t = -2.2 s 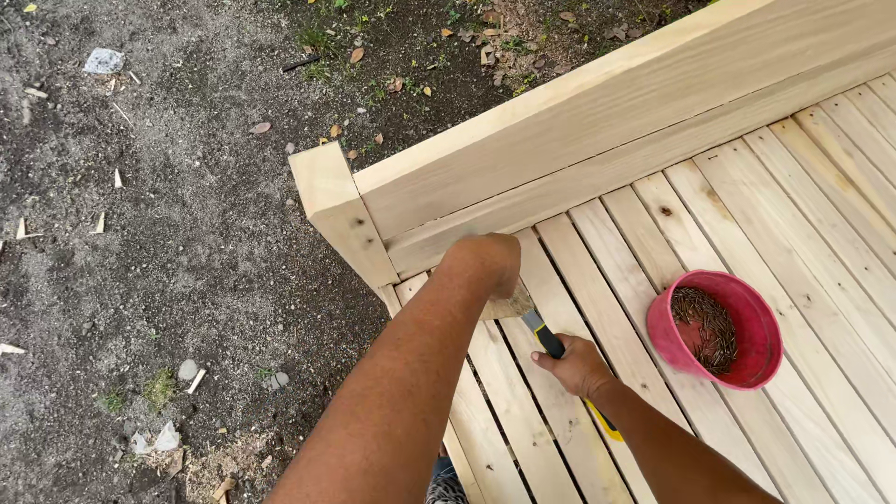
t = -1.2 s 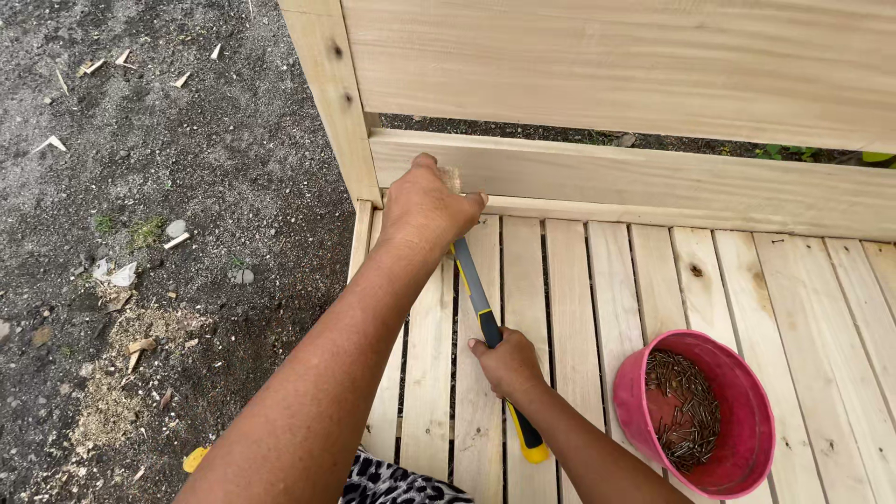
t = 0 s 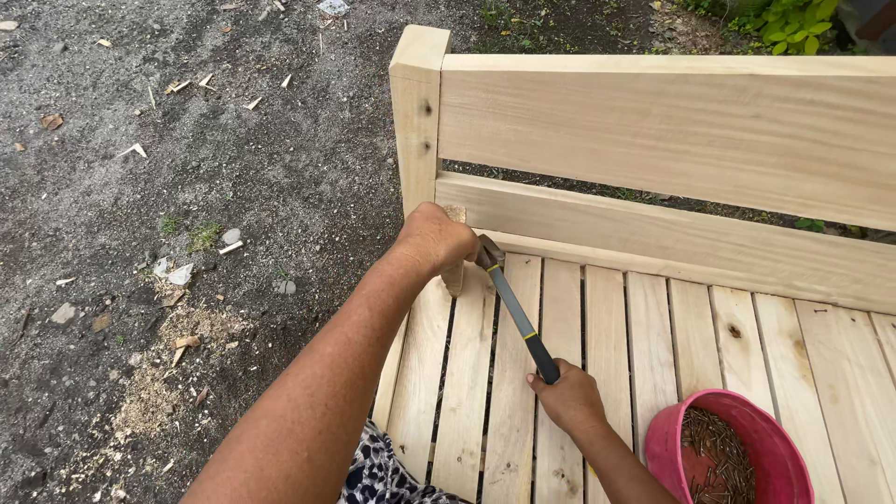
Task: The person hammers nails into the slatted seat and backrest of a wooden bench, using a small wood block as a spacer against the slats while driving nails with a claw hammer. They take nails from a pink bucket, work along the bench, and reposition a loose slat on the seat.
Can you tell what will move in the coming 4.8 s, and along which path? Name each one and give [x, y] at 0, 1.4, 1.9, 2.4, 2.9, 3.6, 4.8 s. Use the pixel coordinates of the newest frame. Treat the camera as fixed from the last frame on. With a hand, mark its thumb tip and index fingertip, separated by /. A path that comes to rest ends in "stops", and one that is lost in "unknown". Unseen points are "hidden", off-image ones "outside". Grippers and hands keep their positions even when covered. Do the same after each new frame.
yellow and black claw hammer: [533, 343] [556, 332] [551, 326] [544, 328] [545, 331] [555, 318] [544, 328]
left hand: [445, 296]/[460, 262] [470, 237]/[461, 233] stops
right hand: [530, 376]/[544, 381] [541, 370]/[552, 373] [549, 370]/[562, 371] [541, 371]/[555, 373] [536, 369]/[552, 380] [540, 360]/[557, 372] [532, 368]/[548, 377]

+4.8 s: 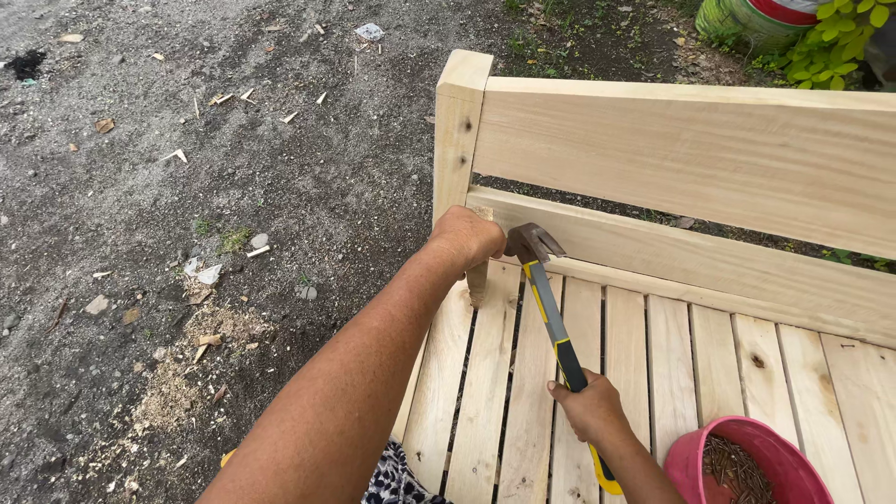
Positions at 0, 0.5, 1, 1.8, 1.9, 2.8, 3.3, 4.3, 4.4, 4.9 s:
yellow and black claw hammer: [563, 346] [593, 377] [615, 389] [616, 408] [616, 409] [682, 397] [681, 413] [775, 361] [799, 344] [756, 395]
wedge-shaped wood block: [479, 259] [478, 266] [536, 296] [604, 342] [614, 349] [602, 311] [592, 317] stops
left hand: [498, 248]/[482, 246] [499, 276]/[479, 226] [557, 304]/[555, 259] [641, 363]/[602, 311] [654, 381]/[609, 312] [625, 361]/[602, 287] [613, 366]/[588, 290] [607, 365]/[589, 288] [604, 367]/[586, 290] [600, 371]/[584, 291]
right hand: [549, 385]/[565, 396] [574, 415]/[592, 429] [593, 418]/[612, 438] [589, 413]/[598, 415] [587, 397]/[593, 415] [645, 419]/[661, 434] [651, 442]/[673, 455] [751, 408]/[762, 410] [747, 408]/[756, 405] [734, 432]/[748, 436]

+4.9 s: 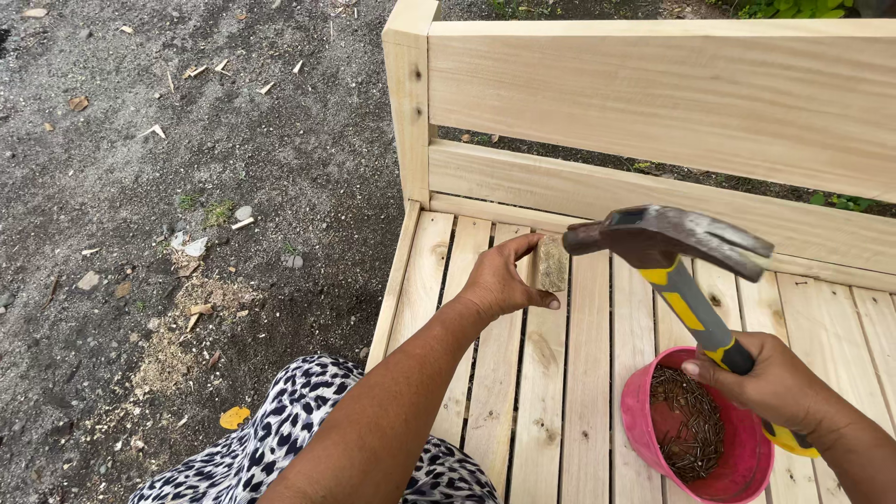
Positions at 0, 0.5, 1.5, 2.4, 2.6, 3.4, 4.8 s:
yellow and black claw hammer: [707, 329] [644, 297] [603, 316] [616, 358] [590, 350] [587, 310] [584, 304]
wedge-shaped wood block: [549, 265] [550, 296] [548, 292] [565, 306] [567, 307] [543, 300] [526, 297]
left hand: [559, 312]/[547, 239] [558, 332]/[552, 268] [555, 325]/[548, 260] [570, 350]/[565, 248] [588, 346]/[601, 288] [560, 320]/[565, 273] [542, 311]/[544, 266]
right hand: [686, 363]/[700, 367] [627, 323]/[647, 332] [579, 336]/[594, 339] [588, 369]/[595, 379] [574, 358]/[576, 365] [566, 324]/[576, 328] [568, 325]/[580, 331]

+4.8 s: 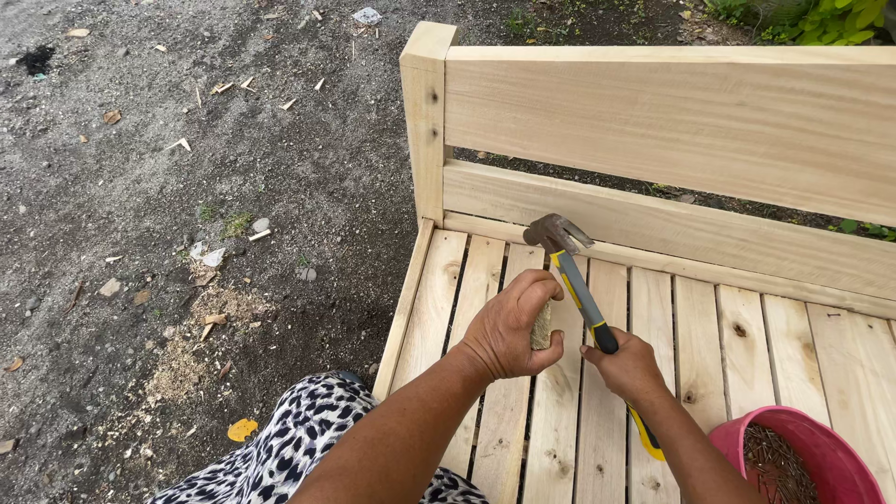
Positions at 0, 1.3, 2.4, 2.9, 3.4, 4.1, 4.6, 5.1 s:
yellow and black claw hammer: [599, 329] [595, 332] [593, 328] [620, 356] [619, 365] stops
wedge-shaped wood block: [539, 322] [536, 317] [541, 322] [571, 344] [598, 315] [586, 334] [596, 344] [591, 315]
left hand: [556, 338]/[559, 290] [554, 332]/[556, 288] [560, 338]/[563, 292] [589, 379]/[605, 335] [614, 337]/[601, 276] [605, 382]/[606, 311] [608, 391]/[621, 318] [623, 369]/[618, 290]
right hand: [583, 350]/[595, 356] [587, 354]/[595, 352] [579, 348]/[588, 348] [596, 368]/[604, 372] [593, 369]/[604, 382] stops

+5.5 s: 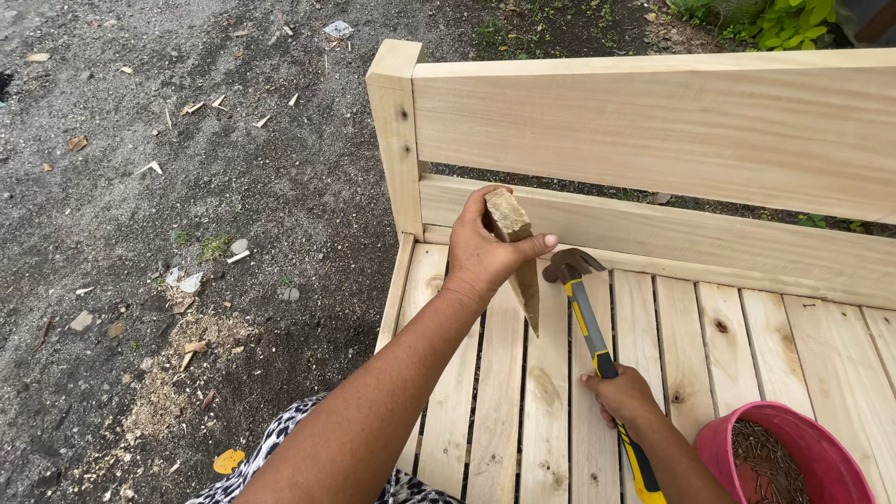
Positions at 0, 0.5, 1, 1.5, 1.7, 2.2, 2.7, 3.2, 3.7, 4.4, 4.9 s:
yellow and black claw hammer: [605, 365] [602, 361] [590, 367] [585, 375] [591, 373] [617, 331] [607, 303] [601, 345] [594, 357] [594, 305] [506, 261]
wedge-shaped wood block: [518, 252] [495, 324] [503, 277] [492, 267] [490, 307] [487, 359] stops
left hand: [557, 240]/[513, 193] [453, 285]/[435, 284] [495, 268]/[486, 219] [480, 245]/[457, 209] [457, 265]/[441, 243] [493, 309]/[466, 239] [638, 362]/[659, 320] [619, 422]/[663, 408] [454, 355]/[455, 323] [616, 360]/[625, 323] [495, 203]/[481, 231]
right hand: [582, 377]/[590, 384] [587, 375]/[585, 365] [575, 373]/[574, 376] [568, 370]/[569, 382] [579, 358]/[579, 370] [609, 305]/[598, 304] [636, 290]/[618, 285] [574, 306]/[573, 321] [576, 323]/[576, 329] [612, 286]/[592, 285] [566, 316]/[567, 293]

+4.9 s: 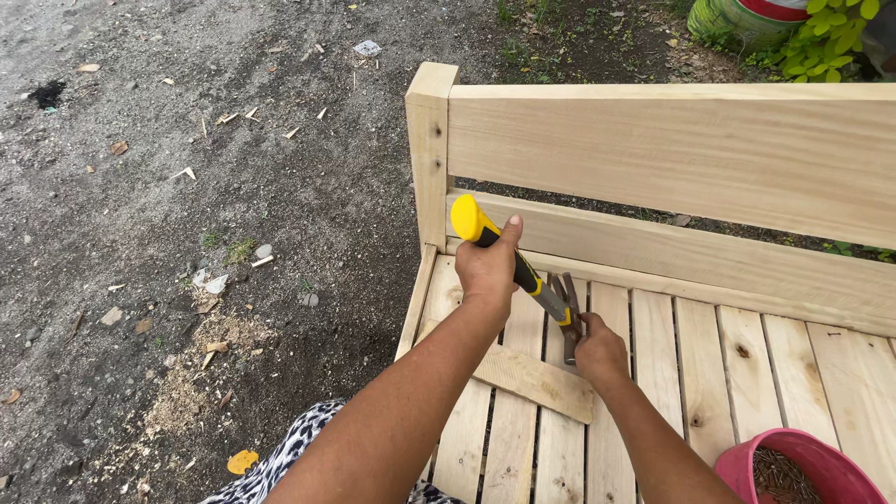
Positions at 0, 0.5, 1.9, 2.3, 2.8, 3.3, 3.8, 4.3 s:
yellow and black claw hammer: [525, 276] [502, 266] [495, 252] [496, 249] [485, 261] [502, 247] [500, 248] [493, 251]
left hand: [518, 218]/[503, 245] [479, 232]/[458, 225] [470, 231]/[450, 237] [474, 224]/[454, 230] [452, 242]/[444, 247] [484, 223]/[463, 228] [480, 221]/[460, 225] [469, 222]/[452, 228]
right hand: [583, 334]/[584, 310] [580, 332]/[574, 312] [578, 298]/[584, 283] [577, 296]/[584, 280] [572, 292]/[580, 277] [575, 307]/[586, 293] stops

